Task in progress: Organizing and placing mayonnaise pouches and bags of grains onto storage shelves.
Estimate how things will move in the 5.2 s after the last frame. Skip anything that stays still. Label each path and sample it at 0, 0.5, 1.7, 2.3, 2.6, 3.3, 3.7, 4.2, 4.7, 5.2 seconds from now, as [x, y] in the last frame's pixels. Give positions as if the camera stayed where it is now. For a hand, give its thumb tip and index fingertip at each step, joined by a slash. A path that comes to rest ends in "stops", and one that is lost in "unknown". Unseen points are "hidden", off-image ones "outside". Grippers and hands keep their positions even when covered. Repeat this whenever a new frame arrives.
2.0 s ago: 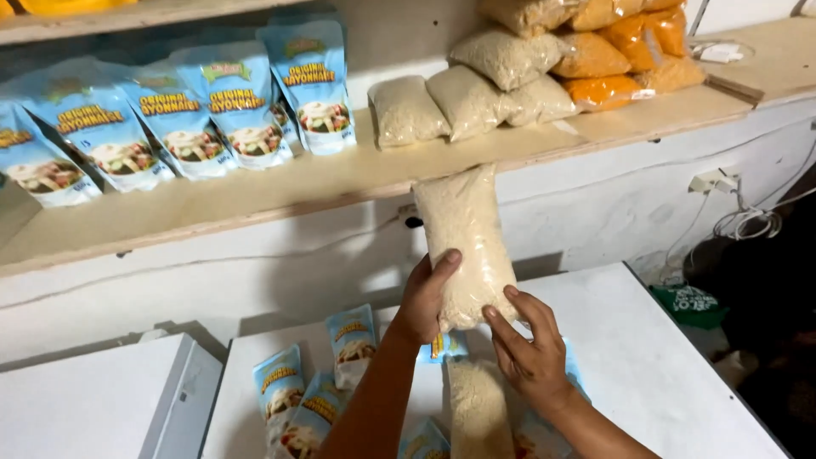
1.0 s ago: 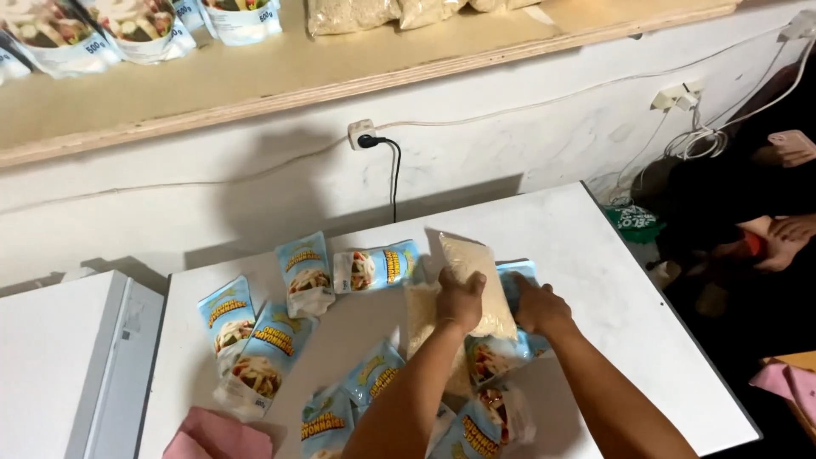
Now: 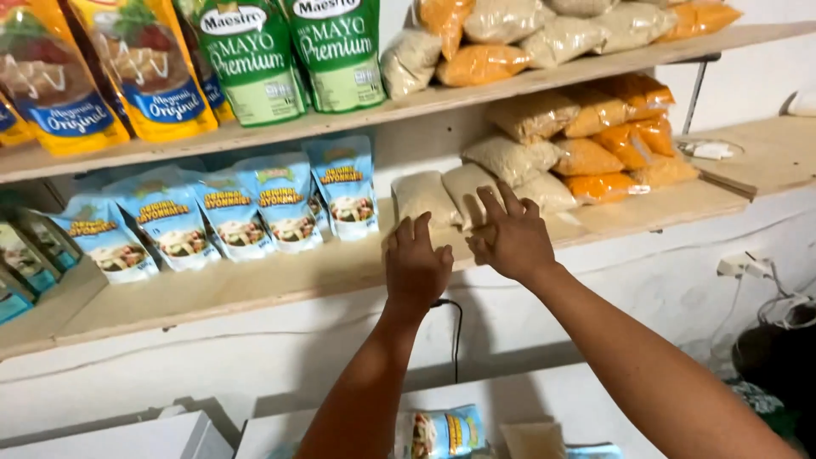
bag of white grains: [425, 199] [423, 195] [452, 294] [442, 443] outside hidden hidden outside stops
bag of white grains: [469, 189] [469, 189] [469, 189] [469, 189] [469, 189] [473, 204] [484, 214] [501, 326] outside outside
left hand: [446, 251]/[426, 215] [408, 225]/[407, 207] [436, 360]/[436, 349] [421, 422]/[442, 428] outside [470, 387]/[455, 362] [481, 253]/[475, 246] [486, 307]/[484, 303] [466, 440]/[464, 436] outside
right hand: [475, 241]/[477, 208] [473, 225]/[468, 184] [483, 280]/[456, 293] [456, 438]/[472, 417] [484, 379]/[492, 351] [451, 250]/[489, 193] [471, 252]/[503, 204] [501, 401]/[534, 342] outside outside

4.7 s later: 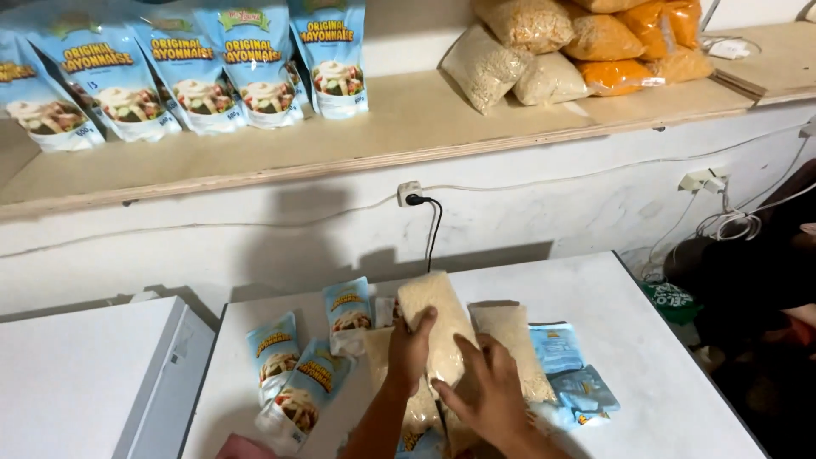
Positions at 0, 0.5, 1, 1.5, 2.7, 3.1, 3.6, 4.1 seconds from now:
bag of white grains: [440, 325] [426, 350] [629, 308] stops
bag of white grains: [485, 66] [485, 66] [485, 66] [515, 54] [541, 61] [587, 102] [604, 210] [575, 291]
bag of yellow-orange grains: [525, 22] [525, 22] [525, 22] [572, 6] [629, 12] [649, 79] [666, 191] [616, 286]
left hand: [434, 308]/[431, 307] [435, 348]/[412, 349] [485, 251]/[469, 216] [518, 124]/[507, 74] [521, 117]/[529, 64] [549, 165]/[573, 119] [577, 270]/[600, 239] [563, 328]/[578, 307]
right hand: [437, 384]/[463, 333] [439, 396]/[448, 343] [490, 228]/[509, 180] [540, 108]/[564, 39] [587, 88]/[580, 43] [606, 156]/[603, 101] [631, 260]/[643, 213] [600, 339]/[593, 292]

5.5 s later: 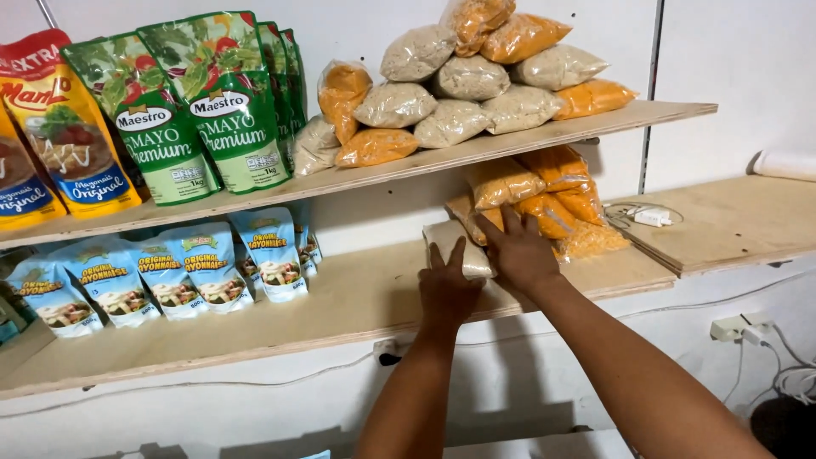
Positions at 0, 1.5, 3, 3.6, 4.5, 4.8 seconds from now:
bag of white grains: [456, 249] [399, 293] [419, 452] outside outside outside
bag of orange grains: [482, 219] [446, 280] [498, 442] outside outside outside
left hand: [483, 283]/[460, 237] [399, 327]/[373, 315] outside/[427, 458] outside outside outside
right hand: [490, 251]/[477, 217] [445, 322]/[441, 271] outside/[492, 455] outside outside outside

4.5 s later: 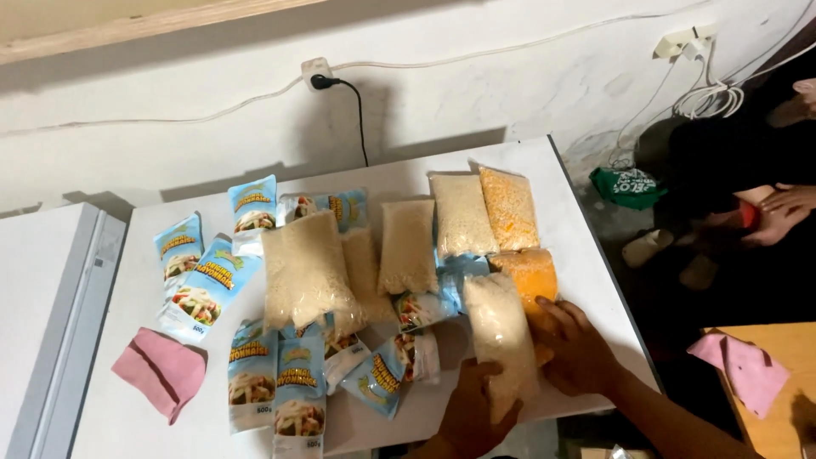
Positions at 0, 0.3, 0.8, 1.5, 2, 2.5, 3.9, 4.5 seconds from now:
bag of white grains: [500, 342] [515, 356] [506, 374] stops
bag of orange grains: [529, 296] [533, 289] [546, 306] stops
light blue mayonnaise pouch: [433, 301] [433, 301] [446, 299] [408, 293] [356, 291] hidden [4, 284] [4, 284]
light blue mayonnaise pouch: [464, 273] [464, 273] [464, 273] [470, 291] [447, 269] [348, 275] [220, 250] [219, 255]
left hand: [519, 405]/[496, 364] [523, 427]/[507, 385] [467, 351]/[459, 330] [409, 298]/[405, 272] [357, 279]/[346, 262] [331, 274]/[359, 281] [265, 295]/[283, 269] [247, 281]/[274, 263]
right hand: [541, 358]/[534, 325] [556, 330]/[542, 299] [503, 316]/[505, 283] [464, 319]/[464, 270] [449, 259]/[436, 247] [369, 317]/[345, 302] [184, 167]/[227, 202] [194, 151]/[228, 191]

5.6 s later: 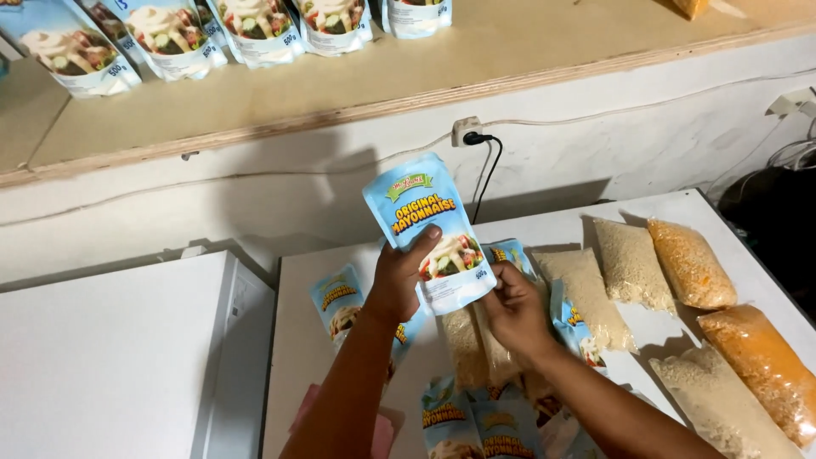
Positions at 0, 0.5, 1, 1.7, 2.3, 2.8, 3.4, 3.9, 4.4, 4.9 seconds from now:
light blue mayonnaise pouch: [430, 235] [444, 234] [434, 98] outside outside outside outside outside stops
left hand: [435, 231]/[440, 216] [444, 227]/[454, 216] [418, 75]/[436, 73] outside [389, 60]/[371, 37] [373, 19]/[369, 6] [368, 19]/[366, 12] [381, 51]/[374, 41] [423, 286]/[414, 265] [403, 282]/[400, 280]
right hand: [479, 285]/[475, 275] [467, 296]/[459, 286] [471, 213]/[452, 185] [415, 23]/[431, 2] [408, 31]/[424, 6] [405, 16]/outside [408, 19]/outside [446, 84]/[474, 16] [444, 278]/[439, 251] [447, 279]/[445, 280]

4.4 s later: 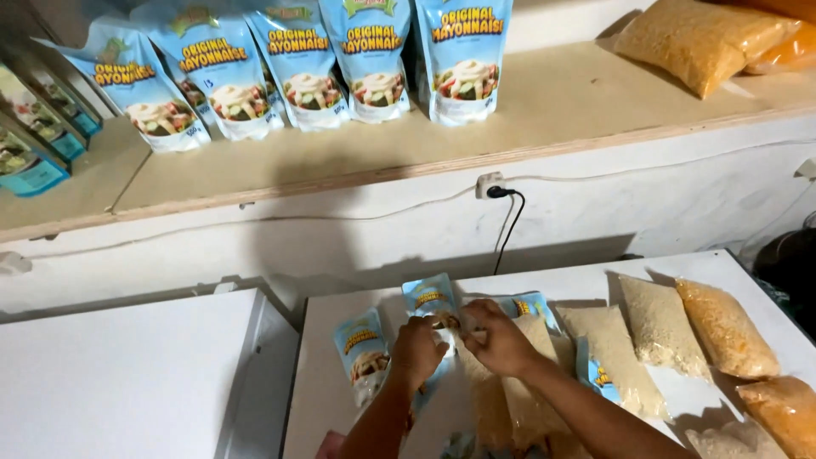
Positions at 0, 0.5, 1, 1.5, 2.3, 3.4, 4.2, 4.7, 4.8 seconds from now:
light blue mayonnaise pouch: [432, 310] [431, 316] [470, 338] [480, 366] [517, 369] [514, 378] [500, 362] [474, 398] [482, 405]
left hand: [444, 340]/[436, 318] [423, 334]/[420, 332] [454, 336]/[450, 333] [486, 416]/[494, 393] [509, 431]/[516, 420] [477, 369]/[453, 341] [527, 403]/[476, 347] [451, 397]/[497, 360] [457, 399]/[498, 361]
right hand: [465, 335]/[461, 307] [467, 335]/[466, 336] [478, 318]/[461, 324] [488, 329]/[472, 330] [537, 309]/[507, 308] [533, 310]/[498, 312] [522, 310]/[488, 313] [499, 321]/[499, 317] [502, 330]/[496, 332]

